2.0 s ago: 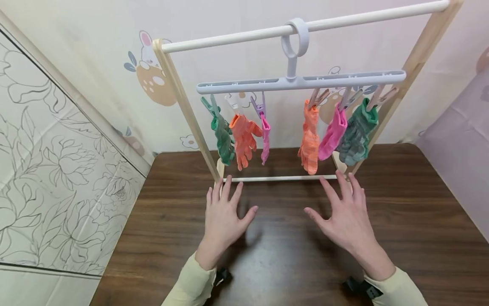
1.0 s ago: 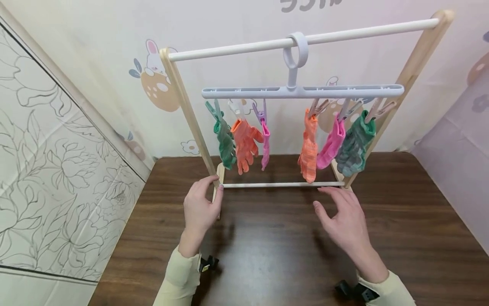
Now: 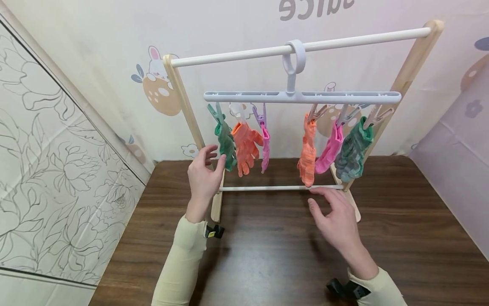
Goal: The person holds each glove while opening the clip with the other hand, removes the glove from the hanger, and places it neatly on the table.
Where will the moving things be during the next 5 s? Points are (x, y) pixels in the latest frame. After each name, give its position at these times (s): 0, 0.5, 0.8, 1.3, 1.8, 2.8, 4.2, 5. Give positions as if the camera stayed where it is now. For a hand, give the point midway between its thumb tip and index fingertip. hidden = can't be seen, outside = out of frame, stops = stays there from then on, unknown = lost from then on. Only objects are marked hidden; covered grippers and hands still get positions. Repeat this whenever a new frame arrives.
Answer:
green knit glove: (225, 145) (227, 144) (228, 145) (229, 150) (228, 157) (242, 181) (250, 177) (247, 173)
left hand: (227, 150) (229, 143) (232, 141) (230, 147) (228, 155) (241, 178) (262, 186) (257, 186)
right hand: (319, 196) (318, 193) (318, 192) (316, 189) (309, 181) (292, 173) (246, 158) (241, 155)

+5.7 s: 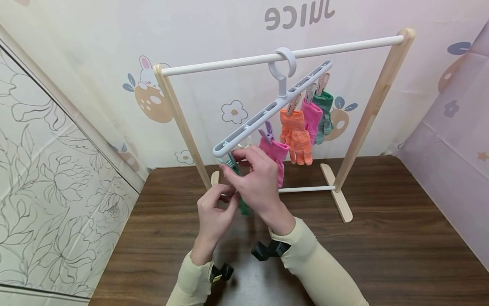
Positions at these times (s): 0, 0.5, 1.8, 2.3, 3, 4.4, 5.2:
green knit glove: (242, 200) (238, 200) (237, 218) (237, 233) (228, 241) (224, 242) (230, 244)
left hand: (243, 192) (238, 193) (232, 214) (234, 225) (222, 228) (215, 224) (231, 201)
right hand: (233, 160) (235, 158) (241, 159) (242, 160) (244, 161) (245, 161) (255, 155)

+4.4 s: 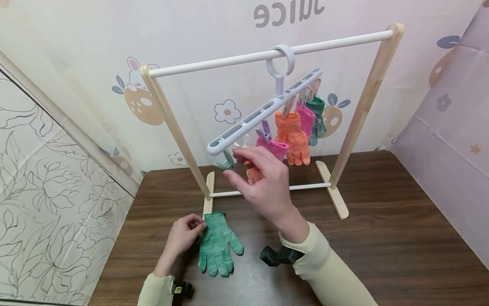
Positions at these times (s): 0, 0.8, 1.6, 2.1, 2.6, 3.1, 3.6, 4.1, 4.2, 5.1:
orange knit glove: (254, 173) (254, 173) (254, 173) (235, 158) (236, 163) (234, 171) (238, 176) (243, 189) (244, 192) (261, 206)
left hand: (211, 226) (226, 202) (241, 171) (240, 164) (240, 169) (243, 176) (248, 184) (256, 192) (258, 193) (269, 199)
right hand: (236, 162) (247, 156) (254, 156) (255, 158) (256, 156) (254, 155) (254, 155) (254, 154) (253, 153) (254, 148)

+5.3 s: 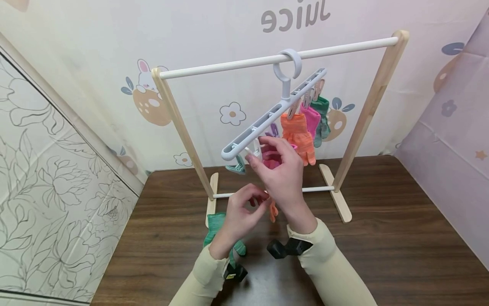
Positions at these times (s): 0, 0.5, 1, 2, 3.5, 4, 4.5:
orange knit glove: (272, 205) (272, 206) (263, 198) (263, 202) (249, 223) (242, 229) (238, 234)
left hand: (275, 200) (277, 201) (270, 196) (262, 197) (249, 217) (243, 221) (237, 223)

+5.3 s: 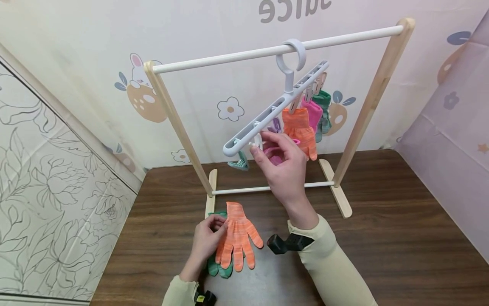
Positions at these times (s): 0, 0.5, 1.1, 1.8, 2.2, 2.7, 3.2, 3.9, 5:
pink knit glove: (275, 155) (275, 155) (275, 155) (275, 155) (275, 155) (275, 155) (275, 155) (275, 155) (258, 155)
left hand: (233, 225) (230, 225) (229, 225) (228, 225) (228, 223) (236, 214) (247, 196) (265, 168) (268, 157)
right hand: (263, 141) (264, 142) (265, 143) (269, 141) (281, 138) (280, 134) (282, 132) (276, 133) (271, 136)

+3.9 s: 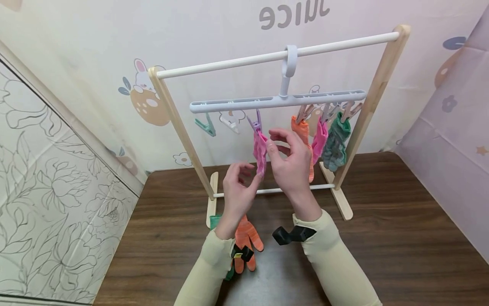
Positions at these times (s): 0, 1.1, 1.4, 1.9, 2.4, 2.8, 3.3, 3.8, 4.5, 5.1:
pink knit glove: (261, 153) (259, 157) (260, 159) (260, 160) (262, 164) (265, 166) (267, 168) (268, 169) (272, 170) (270, 179)
left hand: (266, 170) (268, 159) (270, 162) (274, 166) (278, 170) (281, 173) (283, 175) (282, 174) (279, 174) (274, 180)
right hand: (277, 135) (271, 139) (270, 136) (272, 135) (274, 133) (277, 132) (276, 130) (279, 128) (284, 126) (284, 125)

